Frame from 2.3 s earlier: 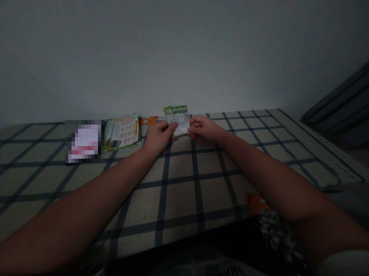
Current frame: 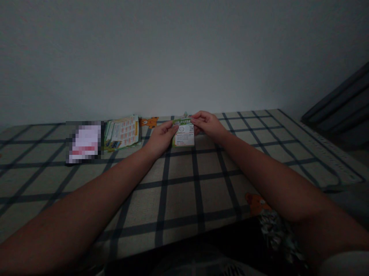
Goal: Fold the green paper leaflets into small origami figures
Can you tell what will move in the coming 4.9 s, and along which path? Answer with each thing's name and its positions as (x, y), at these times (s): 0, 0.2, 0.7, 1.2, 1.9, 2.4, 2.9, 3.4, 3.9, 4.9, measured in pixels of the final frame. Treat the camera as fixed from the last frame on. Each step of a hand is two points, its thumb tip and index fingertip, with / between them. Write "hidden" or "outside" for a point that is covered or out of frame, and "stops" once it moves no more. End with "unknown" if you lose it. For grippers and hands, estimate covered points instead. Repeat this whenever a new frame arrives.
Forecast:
green and white paper leaflet: (184, 132) (185, 133) (184, 130) (184, 127) (184, 122) (184, 124) (181, 123) (180, 115) (182, 121) (183, 128)
left hand: (182, 126)/(185, 126) (183, 127)/(185, 127) (180, 124)/(182, 120) (180, 123)/(181, 119) (182, 126)/(183, 128) (182, 126)/(184, 126) (180, 127)/(182, 123) (178, 126)/(179, 129) (177, 127)/(177, 128) (179, 128)/(180, 128)
right hand: (189, 120)/(191, 121) (189, 117)/(193, 122) (189, 124)/(194, 124) (189, 126)/(192, 125) (188, 124)/(186, 123) (187, 125)/(185, 125) (187, 127)/(188, 126) (188, 127)/(189, 127) (187, 129)/(191, 130) (189, 126)/(191, 125)

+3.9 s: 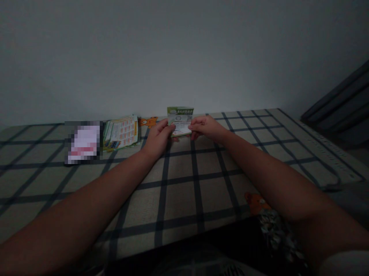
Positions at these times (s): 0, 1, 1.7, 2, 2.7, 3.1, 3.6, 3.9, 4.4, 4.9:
green and white paper leaflet: (181, 121) (182, 128) (183, 131) (184, 132) (185, 130) (178, 124) (182, 124) (183, 126) (186, 134) (187, 133)
left hand: (176, 126)/(177, 128) (178, 128)/(180, 127) (179, 128)/(181, 127) (182, 128)/(184, 129) (183, 130)/(185, 125) (176, 125)/(175, 119) (177, 123)/(179, 126) (183, 129)/(181, 129) (184, 130)/(184, 130) (183, 130)/(183, 132)
right hand: (187, 128)/(190, 130) (188, 126)/(190, 125) (190, 127)/(192, 124) (188, 124)/(189, 122) (188, 118)/(186, 119) (187, 130)/(184, 121) (186, 124)/(189, 127) (186, 123)/(187, 120) (186, 127)/(190, 128) (185, 126)/(189, 128)

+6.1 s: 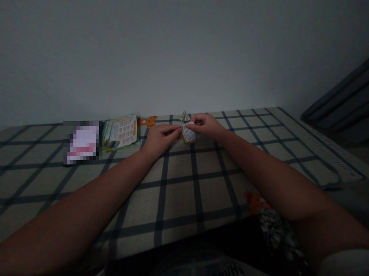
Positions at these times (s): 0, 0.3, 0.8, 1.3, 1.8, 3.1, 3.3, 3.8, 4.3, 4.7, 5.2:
green and white paper leaflet: (188, 133) (187, 133) (186, 132) (186, 132) (186, 131) (187, 142) stops
left hand: (183, 130)/(183, 129) (183, 129)/(182, 129) (180, 126)/(181, 126) (180, 127)/(181, 127) (180, 126)/(181, 125) (185, 133)/(184, 135) stops
right hand: (185, 127)/(192, 127) (185, 127)/(191, 128) (185, 123)/(188, 126) (186, 123)/(190, 126) (185, 122)/(190, 125) (186, 143)/(188, 145) (186, 144)/(191, 146) (185, 144)/(192, 145) (184, 143)/(192, 145) stops

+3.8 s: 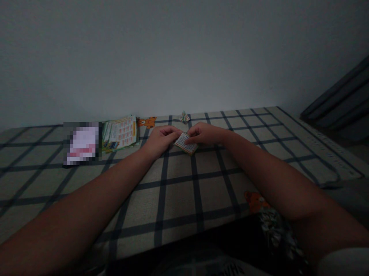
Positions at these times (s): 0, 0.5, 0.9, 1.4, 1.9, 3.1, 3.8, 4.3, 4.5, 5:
green and white paper leaflet: (186, 143) (186, 142) (185, 142) (186, 141) (185, 141) (181, 124) (179, 123) (180, 126) (183, 128) (183, 132)
left hand: (182, 134)/(181, 136) (186, 134)/(183, 137) (182, 129)/(182, 135) (184, 133)/(181, 135) (184, 132)/(181, 133) (177, 128)/(175, 134) (175, 125)/(172, 132) (177, 124)/(175, 134) (180, 128)/(175, 139) (180, 127)/(182, 129)
right hand: (185, 144)/(191, 145) (183, 143)/(191, 145) (183, 142)/(190, 143) (182, 141)/(191, 142) (181, 140)/(190, 142) (183, 123)/(188, 126) (184, 126)/(187, 126) (182, 128)/(186, 128) (183, 124)/(186, 125) (183, 125)/(188, 127)

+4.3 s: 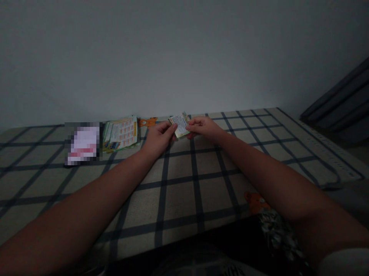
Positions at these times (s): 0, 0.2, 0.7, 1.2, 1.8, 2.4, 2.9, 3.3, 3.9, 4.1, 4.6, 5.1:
green and white paper leaflet: (180, 126) (183, 129) (184, 133) (185, 134) (186, 131) (185, 133) (187, 137) (187, 142) (185, 138) (184, 136) (183, 140) (184, 132)
left hand: (178, 125)/(176, 134) (180, 129)/(175, 139) (180, 127)/(183, 130) (181, 127)/(182, 131) (178, 126)/(181, 131) (179, 129)/(178, 135) (185, 132)/(183, 139) (182, 136)/(180, 142) (182, 132)/(182, 138) (180, 131)/(182, 135) (184, 133)/(184, 136) (179, 126)/(182, 129)
right hand: (183, 129)/(187, 129) (184, 124)/(186, 126) (184, 126)/(188, 128) (186, 124)/(190, 127) (185, 125)/(190, 128) (185, 126)/(188, 130) (184, 130)/(186, 132) (184, 135)/(186, 137) (183, 132)/(186, 134) (185, 127)/(188, 131) (185, 133)/(185, 133) (186, 122)/(188, 123)

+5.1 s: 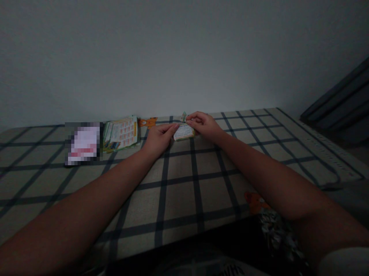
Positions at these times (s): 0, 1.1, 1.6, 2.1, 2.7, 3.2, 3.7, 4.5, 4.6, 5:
left hand: (179, 126)/(182, 129) (178, 126)/(184, 124) (180, 130)/(182, 123) (177, 126)/(182, 128) (181, 127)/(184, 129) (181, 127)/(184, 126) (182, 127)/(183, 128) (180, 126)/(181, 135) (179, 125)/(180, 139) (180, 129)/(179, 140)
right hand: (186, 123)/(188, 123) (188, 119)/(192, 122) (188, 118)/(191, 122) (186, 123)/(187, 122) (182, 143)/(185, 131) (184, 134)/(184, 133) (186, 125)/(186, 127) stops

